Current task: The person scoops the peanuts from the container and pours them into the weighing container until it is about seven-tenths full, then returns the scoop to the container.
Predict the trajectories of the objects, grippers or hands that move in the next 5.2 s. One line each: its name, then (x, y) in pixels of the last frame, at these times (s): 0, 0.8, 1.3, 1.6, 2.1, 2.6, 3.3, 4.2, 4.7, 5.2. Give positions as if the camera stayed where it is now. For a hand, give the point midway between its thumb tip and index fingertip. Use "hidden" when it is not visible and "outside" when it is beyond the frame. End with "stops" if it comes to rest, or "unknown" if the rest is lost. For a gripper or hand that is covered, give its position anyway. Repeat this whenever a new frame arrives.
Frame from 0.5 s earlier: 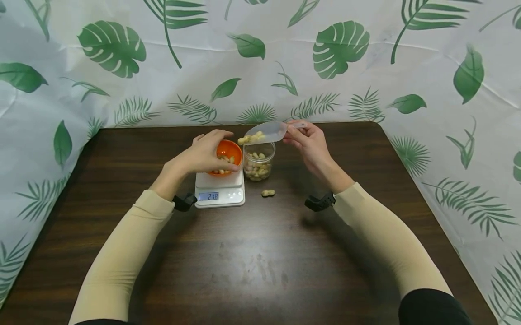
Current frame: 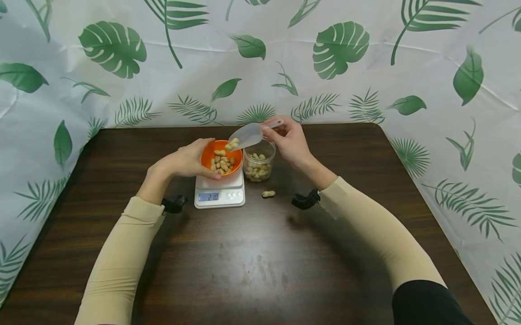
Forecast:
translucent plastic scoop: (251, 135) (266, 128) (268, 134) (265, 139) (260, 146) (258, 146) (264, 141) (271, 139) (266, 136) (252, 138)
scoopful of peanuts: hidden hidden hidden hidden hidden (252, 153) (255, 149) (258, 144) (251, 141) (237, 145)
left hand: (227, 157) (227, 157) (236, 148) (251, 147) (263, 152) (263, 153) (263, 153) (262, 152) (253, 151) (228, 156)
right hand: (272, 127) (288, 119) (285, 124) (277, 131) (267, 144) (265, 141) (284, 134) (296, 133) (291, 130) (275, 132)

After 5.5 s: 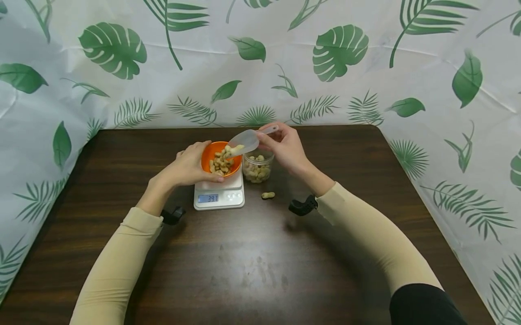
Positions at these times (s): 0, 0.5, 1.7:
translucent plastic scoop: (248, 140) (252, 136) (263, 151)
right hand: (267, 133) (274, 128) (278, 142)

